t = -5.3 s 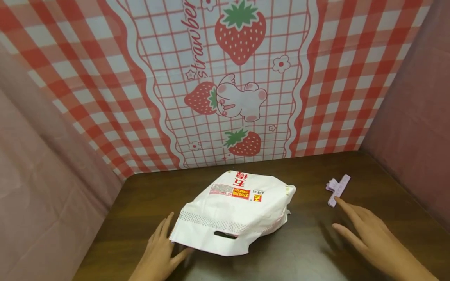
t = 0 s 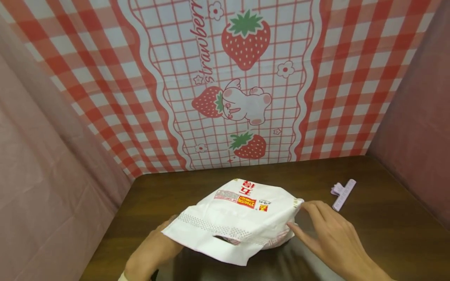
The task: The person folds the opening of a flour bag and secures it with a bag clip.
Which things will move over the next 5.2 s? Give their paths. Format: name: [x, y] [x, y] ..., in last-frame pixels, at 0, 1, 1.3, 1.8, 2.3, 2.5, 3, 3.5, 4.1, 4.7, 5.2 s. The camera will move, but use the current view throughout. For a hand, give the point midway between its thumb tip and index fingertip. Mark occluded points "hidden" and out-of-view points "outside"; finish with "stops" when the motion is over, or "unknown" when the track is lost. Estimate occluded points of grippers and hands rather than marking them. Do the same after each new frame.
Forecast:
white flour bag with red print: [241, 219] [238, 218] [237, 218] [234, 215] [236, 214] [235, 214] [239, 215] [240, 214] [241, 212] [246, 201] [249, 197]
left hand: [187, 224] [187, 213] [184, 213] [182, 215] [182, 215] [184, 214] [187, 215] [192, 205] [193, 193] [200, 174] [204, 165]
right hand: [299, 216] [290, 216] [282, 215] [274, 213] [263, 210] [259, 212] [263, 210] [267, 198] [273, 189] [290, 177] [294, 171]

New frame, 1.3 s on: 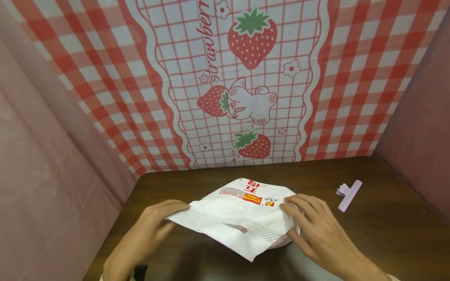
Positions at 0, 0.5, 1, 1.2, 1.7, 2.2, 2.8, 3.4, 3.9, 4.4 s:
white flour bag with red print: [242, 217] [240, 215] [242, 213] [241, 213] [245, 214] [246, 214] [247, 212] [251, 201] [255, 196] [252, 195]
left hand: [190, 212] [187, 213] [187, 213] [189, 213] [192, 214] [197, 204] [198, 192] [206, 173] [209, 164] [206, 163]
right hand: [288, 215] [280, 213] [269, 210] [265, 212] [270, 209] [274, 198] [280, 189] [296, 177] [301, 171] [295, 179]

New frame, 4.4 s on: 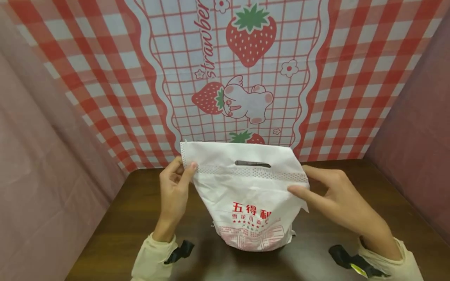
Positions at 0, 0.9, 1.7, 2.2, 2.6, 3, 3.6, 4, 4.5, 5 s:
white flour bag with red print: [247, 197] [246, 195] [246, 200] [251, 199] [253, 200] [255, 198] [251, 196] [252, 197] [251, 201] [254, 205]
left hand: [201, 162] [198, 160] [189, 156] [230, 163] [255, 158] [253, 155] [249, 153] [248, 152] [241, 160] [257, 169]
right hand: [291, 181] [290, 183] [295, 185] [292, 185] [291, 186] [291, 187] [297, 193] [304, 195] [302, 196] [300, 198]

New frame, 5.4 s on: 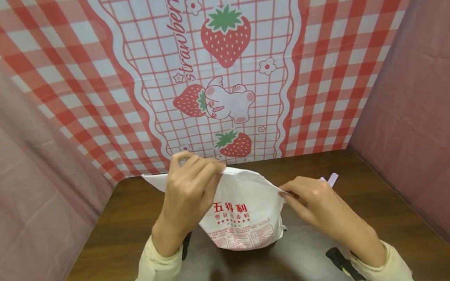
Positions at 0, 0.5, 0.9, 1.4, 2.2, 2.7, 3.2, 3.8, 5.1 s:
left hand: [227, 169] [228, 170] [225, 174] [225, 178] [225, 179] [226, 182] [229, 191] [220, 184] [224, 184]
right hand: [282, 196] [283, 194] [286, 195] [288, 196] [285, 196] [284, 199] [281, 202] [275, 205] [276, 199]

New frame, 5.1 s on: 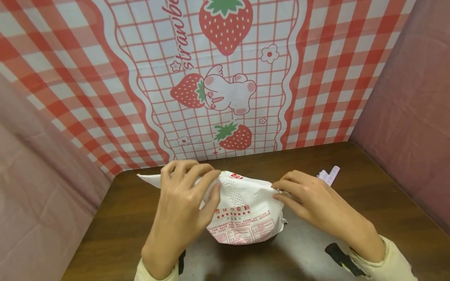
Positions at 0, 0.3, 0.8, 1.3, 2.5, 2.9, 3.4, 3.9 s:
left hand: [224, 179] [230, 182] [228, 185] stops
right hand: [278, 194] [278, 194] [280, 195] [263, 189] [238, 190] [236, 190] [242, 188] [244, 190]

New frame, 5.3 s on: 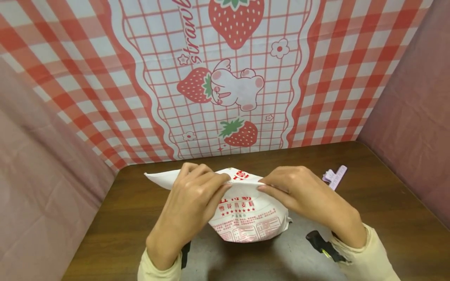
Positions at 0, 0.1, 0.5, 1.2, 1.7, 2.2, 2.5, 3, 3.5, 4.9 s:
right hand: [264, 190] [265, 190] [268, 189] [271, 189] [273, 190] [277, 191] [278, 193] [285, 196] [287, 195] [250, 190]

